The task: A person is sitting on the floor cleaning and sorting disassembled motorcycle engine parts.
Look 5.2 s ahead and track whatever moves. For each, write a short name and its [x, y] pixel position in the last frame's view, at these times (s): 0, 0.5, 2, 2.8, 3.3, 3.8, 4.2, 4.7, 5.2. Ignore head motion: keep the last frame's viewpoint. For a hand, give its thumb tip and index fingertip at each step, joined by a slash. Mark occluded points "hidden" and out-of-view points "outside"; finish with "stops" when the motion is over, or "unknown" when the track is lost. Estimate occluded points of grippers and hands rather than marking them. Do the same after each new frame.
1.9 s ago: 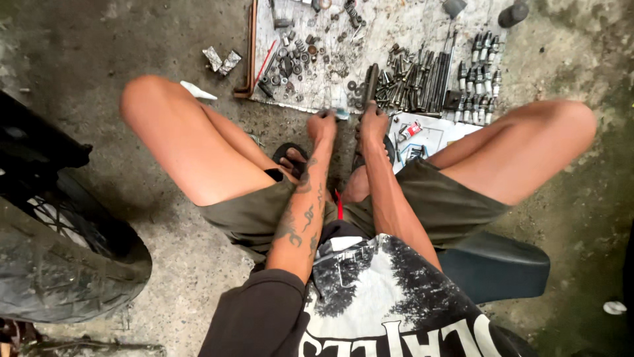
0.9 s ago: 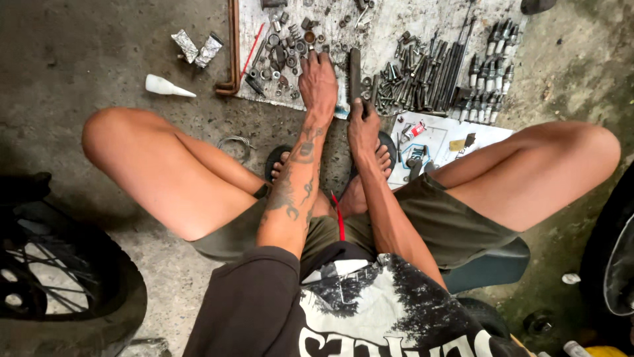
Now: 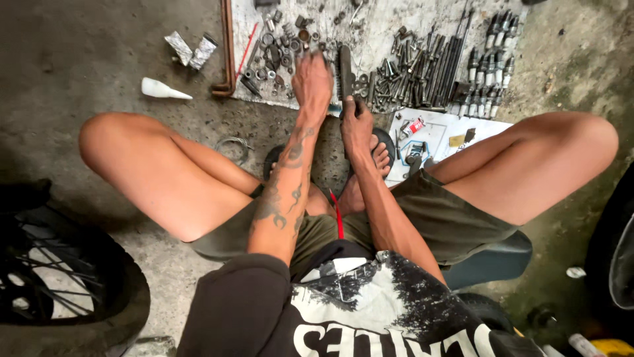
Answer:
dark wire brush: [346, 87] [349, 95] [354, 103] [341, 108] [355, 98] [361, 96] [365, 100] [322, 102] [361, 97]
small metal washer: hidden [307, 61] [330, 123] [315, 112] [331, 117] [337, 117] [342, 122] [309, 106] [305, 109]
left hand: [328, 63]/[319, 48] [327, 77]/[323, 71] [336, 120]/[330, 115] [321, 111]/[320, 109] [336, 120]/[332, 113] [341, 121]/[341, 112] [348, 126]/[345, 120] [309, 103]/[309, 104] [309, 106]/[309, 111]
right hand: [352, 98]/[348, 113] [355, 109]/[352, 110] [337, 126]/[343, 114] [344, 119]/[347, 114] [340, 110]/[340, 108] [344, 111]/[347, 102] [350, 110]/[348, 113] [330, 116]/[333, 105] [359, 103]/[361, 104]

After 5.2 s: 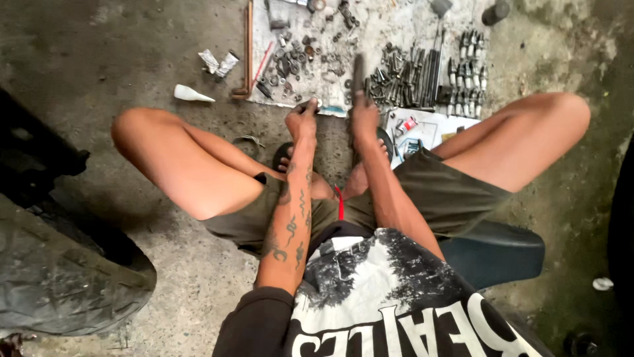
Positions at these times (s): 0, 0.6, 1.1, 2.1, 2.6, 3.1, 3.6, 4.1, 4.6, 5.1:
dark wire brush: [359, 89] [372, 93] [367, 91] [353, 97] [333, 101] [331, 92] [335, 82] [351, 76] [349, 79] [346, 84]
small metal washer: [311, 103] [324, 108] [328, 117] [319, 114] [298, 100] [295, 76] hidden hidden hidden hidden
left hand: [315, 100]/[314, 106] [331, 105]/[330, 109] [334, 115]/[332, 119] [326, 113]/[322, 114] [305, 101]/[301, 99] [304, 82]/[301, 77] [310, 76]/[306, 67] [321, 66]/[319, 52] [324, 64]/[319, 55] [308, 102]/[305, 105]
right hand: [357, 91]/[359, 100] [373, 92]/[366, 99] [363, 94]/[363, 104] [348, 105]/[354, 108] [332, 106]/[339, 107] [334, 97]/[339, 96] [338, 90]/[338, 93] [353, 84]/[353, 87] [350, 86]/[347, 93] [345, 91]/[352, 90]

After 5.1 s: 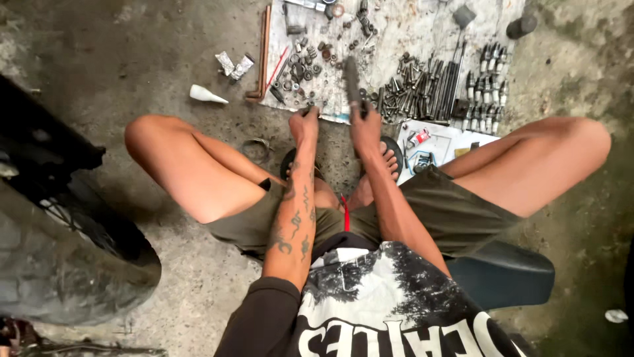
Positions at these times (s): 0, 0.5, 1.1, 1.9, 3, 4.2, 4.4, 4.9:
dark wire brush: [354, 94] [351, 105] [358, 95] [356, 99] [358, 99] [378, 94] [377, 87] [376, 84]
small metal nut: [310, 107] [319, 104] [323, 78] [343, 110] [342, 114] [336, 91] [340, 60] hidden
left hand: [317, 108]/[314, 111] [324, 105]/[324, 103] [331, 88]/[329, 86] [346, 110]/[342, 109] [343, 114]/[338, 116] [342, 93]/[338, 94] [349, 64]/[344, 54] [335, 75]/[337, 65]
right hand: [352, 102]/[360, 100] [349, 110]/[357, 109] [358, 102]/[365, 103] [349, 106]/[353, 112] [345, 108]/[355, 101] [378, 97]/[378, 102] [376, 92]/[370, 104] [375, 89]/[371, 101]

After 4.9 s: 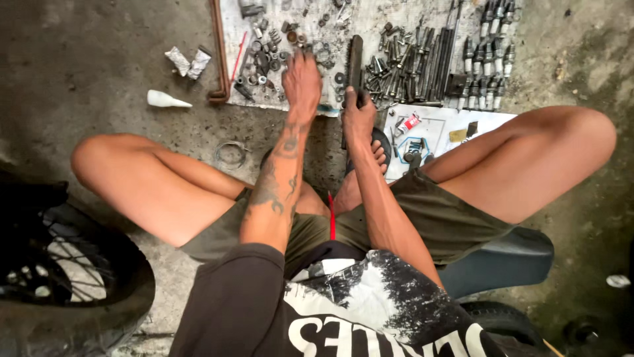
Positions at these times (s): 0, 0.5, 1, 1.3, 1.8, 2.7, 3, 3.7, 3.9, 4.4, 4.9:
dark wire brush: [353, 82] [321, 92] [315, 91] [309, 93] [313, 93] [315, 89] [314, 89] [312, 92] [311, 85] [309, 92] [301, 101]
small metal ring: hidden hidden hidden hidden hidden hidden hidden [292, 83] [288, 97] [301, 115] [289, 112]
left hand: [308, 68]/[308, 56] [285, 83]/[281, 74] [281, 80]/[276, 57] [288, 82]/[278, 61] [288, 79]/[288, 71] [286, 71]/[291, 63] [291, 74]/[290, 64] [295, 80]/[295, 85] [296, 94]/[297, 98] [303, 112]/[304, 111] [294, 112]/[297, 115]
right hand: [352, 90]/[348, 102] [320, 102]/[321, 102] [314, 103]/[318, 103] [309, 104]/[313, 105] [314, 102]/[318, 116] [315, 101]/[317, 108] [314, 101]/[315, 107] [313, 104]/[319, 97] [306, 104]/[318, 91] [305, 118]/[311, 100] [299, 119]/[306, 107]

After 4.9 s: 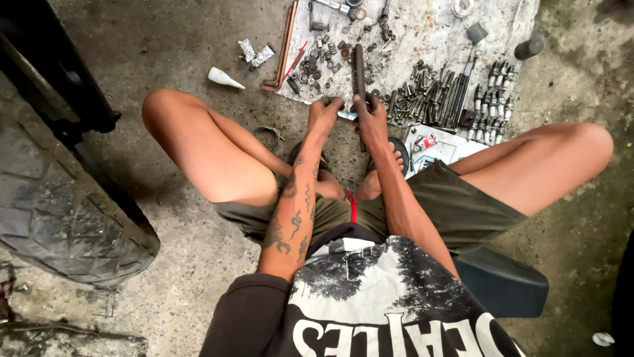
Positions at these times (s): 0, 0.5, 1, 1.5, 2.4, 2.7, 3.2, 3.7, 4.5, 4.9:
dark wire brush: [360, 85] [351, 89] [347, 85] [366, 84] [354, 83] [352, 85] [352, 86] [371, 87] [392, 101] [402, 106]
small metal ring: [339, 101] [335, 97] [333, 98] [352, 101] [340, 97] [332, 95] [336, 98] [354, 104] [346, 112] [338, 118]
left hand: [345, 101]/[344, 106] [337, 95]/[338, 98] [334, 94]/[335, 97] [349, 99]/[349, 100] [342, 94]/[342, 99] [334, 92]/[335, 97] [338, 92]/[338, 97] [352, 101]/[350, 104] [351, 112]/[348, 115] [345, 118]/[342, 121]
right hand: [357, 97]/[359, 95] [346, 105]/[353, 94] [340, 102]/[351, 89] [357, 98]/[364, 89] [353, 100]/[357, 89] [349, 103]/[355, 90] [343, 101]/[352, 92] [361, 98]/[375, 89] [384, 105]/[386, 105] [391, 108]/[397, 110]

